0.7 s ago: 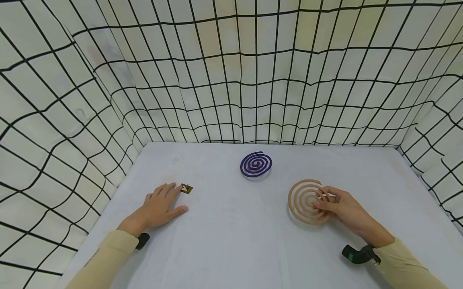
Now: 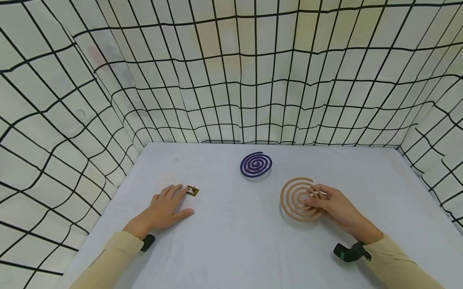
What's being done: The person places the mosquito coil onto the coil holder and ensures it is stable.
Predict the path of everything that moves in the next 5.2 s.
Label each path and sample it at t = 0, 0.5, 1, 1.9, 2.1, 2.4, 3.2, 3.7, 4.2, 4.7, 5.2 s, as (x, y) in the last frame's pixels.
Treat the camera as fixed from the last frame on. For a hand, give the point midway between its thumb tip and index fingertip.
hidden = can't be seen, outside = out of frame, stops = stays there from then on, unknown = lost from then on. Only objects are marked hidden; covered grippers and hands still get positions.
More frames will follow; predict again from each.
tan spiral mosquito coil: (302, 200) (299, 196) (294, 195) (278, 193) (275, 192) (270, 193) (260, 194) (256, 194) (253, 194) (247, 195) (243, 196)
small brass coil holder: (192, 191) hidden hidden (213, 194) (216, 195) (222, 196) (236, 199) (240, 200) stops
right hand: (296, 195) (291, 192) (286, 191) (273, 189) (269, 189) (266, 189) (256, 191) (252, 190) (248, 190) (242, 189) (238, 190)

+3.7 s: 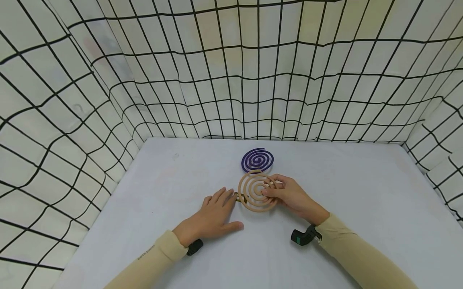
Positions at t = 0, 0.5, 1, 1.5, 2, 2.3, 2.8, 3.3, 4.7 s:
tan spiral mosquito coil: (258, 191) (254, 191) (248, 192) (244, 193) (244, 195) (245, 197) stops
right hand: (254, 187) (249, 187) (243, 186) (239, 187) (238, 189) stops

